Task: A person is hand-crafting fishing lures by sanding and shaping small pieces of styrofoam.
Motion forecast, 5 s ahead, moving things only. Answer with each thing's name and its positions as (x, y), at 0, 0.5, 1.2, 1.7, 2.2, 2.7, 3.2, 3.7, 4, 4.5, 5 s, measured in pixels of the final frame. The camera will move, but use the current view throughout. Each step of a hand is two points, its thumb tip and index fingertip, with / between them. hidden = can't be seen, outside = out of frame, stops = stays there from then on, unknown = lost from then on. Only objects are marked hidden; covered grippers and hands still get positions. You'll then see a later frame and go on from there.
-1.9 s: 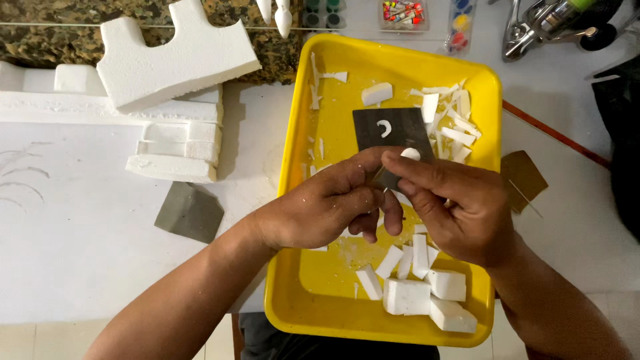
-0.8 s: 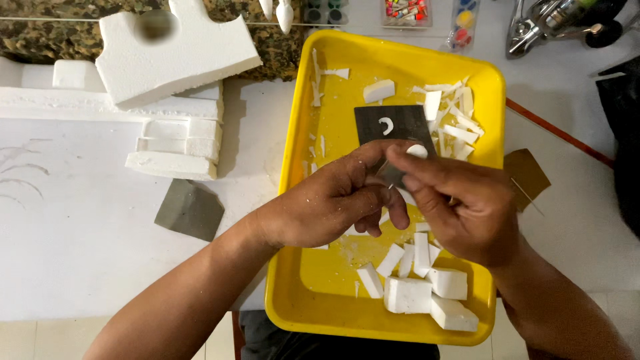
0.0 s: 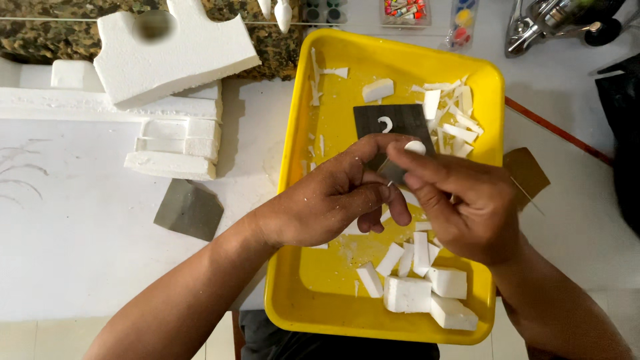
white teardrop foam lure on a pin: (411, 154) (411, 154) (412, 166) (410, 168) (406, 170) (398, 173) (411, 156) (414, 152) (411, 156) (406, 160) (401, 169)
small folded gray sandpaper piece: (393, 170) (390, 174) (429, 148) (424, 150) (416, 158) (402, 164) (389, 177) (395, 172) (388, 176) (396, 168) (414, 157)
left hand: (384, 188)/(412, 145) (386, 191)/(412, 150) (396, 197)/(415, 155) (394, 197)/(410, 152) (395, 198)/(412, 143) (394, 195)/(409, 142) (393, 199)/(410, 146) (395, 198)/(410, 145) (390, 196)/(406, 148) (389, 196)/(401, 149) (394, 198)/(405, 149)
right hand: (410, 179)/(399, 150) (409, 182)/(393, 156) (445, 155)/(443, 125) (441, 156)/(437, 129) (431, 163)/(425, 135) (422, 171)/(411, 146) (404, 183)/(388, 159) (414, 178)/(398, 151) (405, 184)/(387, 158) (412, 174)/(400, 149) (432, 160)/(421, 133)

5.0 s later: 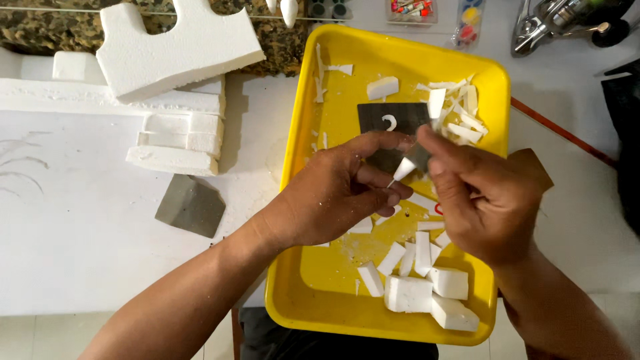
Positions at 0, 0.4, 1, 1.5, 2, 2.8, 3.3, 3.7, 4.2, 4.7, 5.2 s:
white teardrop foam lure on a pin: (406, 167) (404, 171) (409, 167) (402, 172) (408, 166) (416, 164) (477, 167) (434, 180) (416, 172) (400, 182) (427, 178)
small folded gray sandpaper piece: (419, 155) (407, 163) (423, 154) (404, 165) (428, 153) (451, 123) (507, 115) (457, 138) (452, 125) (433, 139) (468, 127)
left hand: (398, 196)/(410, 147) (388, 197)/(413, 159) (392, 200)/(407, 166) (391, 200)/(405, 165) (396, 199)/(401, 171) (380, 170)/(396, 154) (403, 169)/(389, 176) (425, 216)/(419, 167) (406, 184)/(406, 166) (419, 210)/(402, 152) (365, 120)/(373, 160)
right hand: (437, 158)/(427, 131) (427, 172)/(414, 145) (441, 158)/(435, 129) (421, 171)/(412, 146) (441, 160)/(432, 132) (415, 179)/(429, 140) (466, 179)/(484, 152) (427, 193)/(437, 169) (411, 196)/(428, 150) (404, 195)/(410, 168) (425, 192)/(443, 164)

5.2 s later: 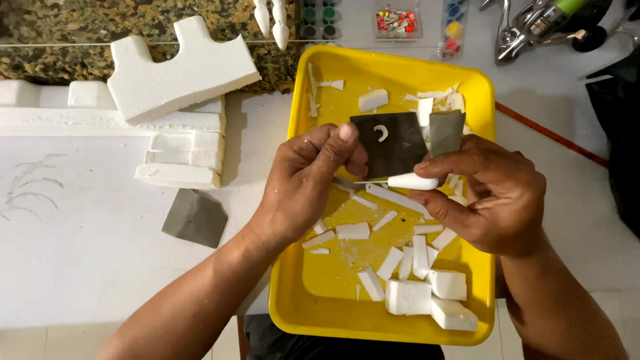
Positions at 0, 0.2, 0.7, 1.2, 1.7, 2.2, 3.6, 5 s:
white teardrop foam lure on a pin: (412, 181) (411, 185) (404, 177) (420, 170) (413, 176) (406, 177) (394, 163) (398, 167)
small folded gray sandpaper piece: (446, 133) (445, 135) (465, 117) (456, 115) (446, 123) (470, 102) (413, 161) (438, 162)
left hand: (349, 130)/(359, 166) (373, 157)/(394, 150) (386, 195)/(397, 166) (391, 197)/(403, 177) (392, 199)/(403, 180) (387, 207)/(406, 169) (383, 194)/(401, 150) (389, 201)/(399, 154)
right hand: (411, 195)/(425, 168) (411, 190)/(420, 169) (439, 173)/(436, 149) (427, 178)/(430, 148) (419, 183)/(420, 154) (447, 148)/(443, 137) (422, 171)/(426, 154) (446, 167)/(443, 152)

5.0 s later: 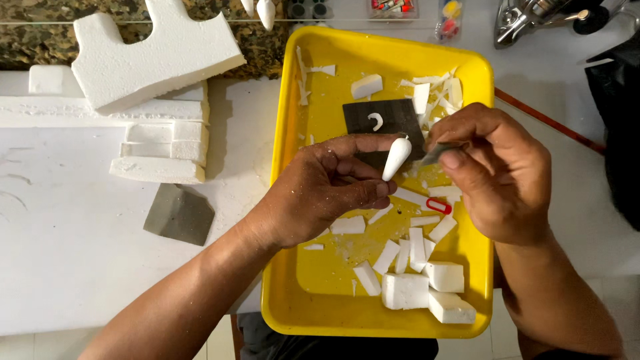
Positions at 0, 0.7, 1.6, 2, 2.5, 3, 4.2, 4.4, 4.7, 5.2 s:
white teardrop foam lure on a pin: (397, 158) (395, 167) (393, 177) (396, 174) stops
small folded gray sandpaper piece: (440, 153) (409, 153) (401, 166) (410, 159) (410, 155) (405, 160) (411, 156) (405, 163) (410, 156) (411, 158)
left hand: (387, 195)/(397, 144) (391, 199)/(405, 158) (389, 203)/(406, 162) (390, 203)/(405, 167) stops
right hand: (449, 158)/(445, 142) (419, 157)/(418, 139) (410, 165)/(406, 151) (416, 158)/(415, 145) (417, 156)/(416, 139) (412, 161)/(409, 148) (420, 157)/(419, 142) (410, 166)/(405, 152) (419, 157)/(418, 142) (420, 159)/(421, 143)

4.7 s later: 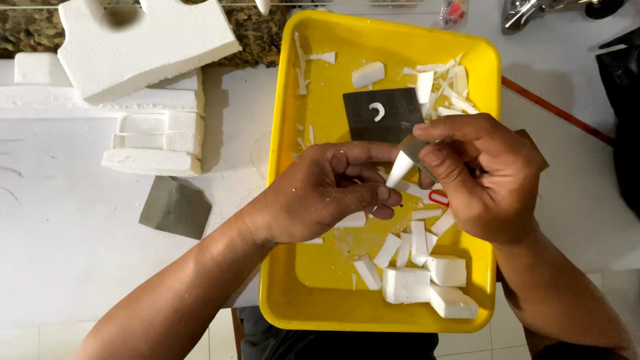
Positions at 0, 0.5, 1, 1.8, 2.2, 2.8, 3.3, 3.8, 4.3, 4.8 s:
white teardrop foam lure on a pin: (401, 167) (401, 168) (400, 172) (404, 167) (390, 183) (410, 164) (408, 167) (400, 172) stops
small folded gray sandpaper piece: (414, 148) (416, 150) (408, 157) (420, 147) (393, 171) (445, 148) (427, 155) (413, 168) stops
left hand: (390, 196)/(411, 159) (389, 196)/(412, 160) (387, 190)/(416, 164) (383, 189)/(418, 170) (380, 188)/(399, 197) (392, 194)/(412, 155) (392, 194)/(415, 163) (392, 194)/(410, 163) (384, 186)/(408, 155) (384, 189)/(402, 158)
right hand: (424, 148)/(423, 133) (425, 151)/(426, 134) (416, 159)/(413, 140) (429, 148)/(430, 131) (404, 176)/(397, 157) (457, 144)/(458, 125) (435, 149)/(431, 135) (420, 162)/(416, 150) (421, 170)/(412, 160) (425, 168)/(415, 157)

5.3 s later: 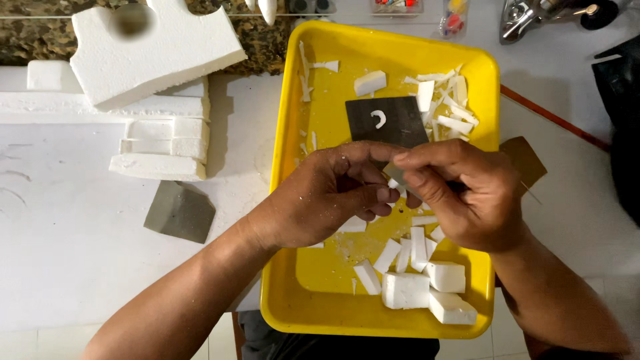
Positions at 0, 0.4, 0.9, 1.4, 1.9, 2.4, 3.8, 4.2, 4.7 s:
white teardrop foam lure on a pin: (395, 181) (402, 172) (403, 169) (403, 176) (401, 176) (402, 176) (398, 182) stops
small folded gray sandpaper piece: (399, 174) (413, 163) (420, 166) (415, 167) (409, 167) (410, 165) (396, 180) (409, 170) (399, 174)
left hand: (387, 196)/(406, 162) (392, 200)/(407, 162) (393, 205)/(407, 147) (391, 207)/(409, 162) (391, 203)/(409, 159) (390, 204)/(407, 158) (389, 206)/(413, 174) stops
right hand: (411, 175)/(406, 163) (425, 157)/(421, 146) (431, 161)/(433, 150) (426, 161)/(424, 152) (421, 164)/(418, 155) (421, 162)/(418, 153) (406, 182)/(402, 172) (419, 172)/(416, 159) (414, 176)/(407, 163)

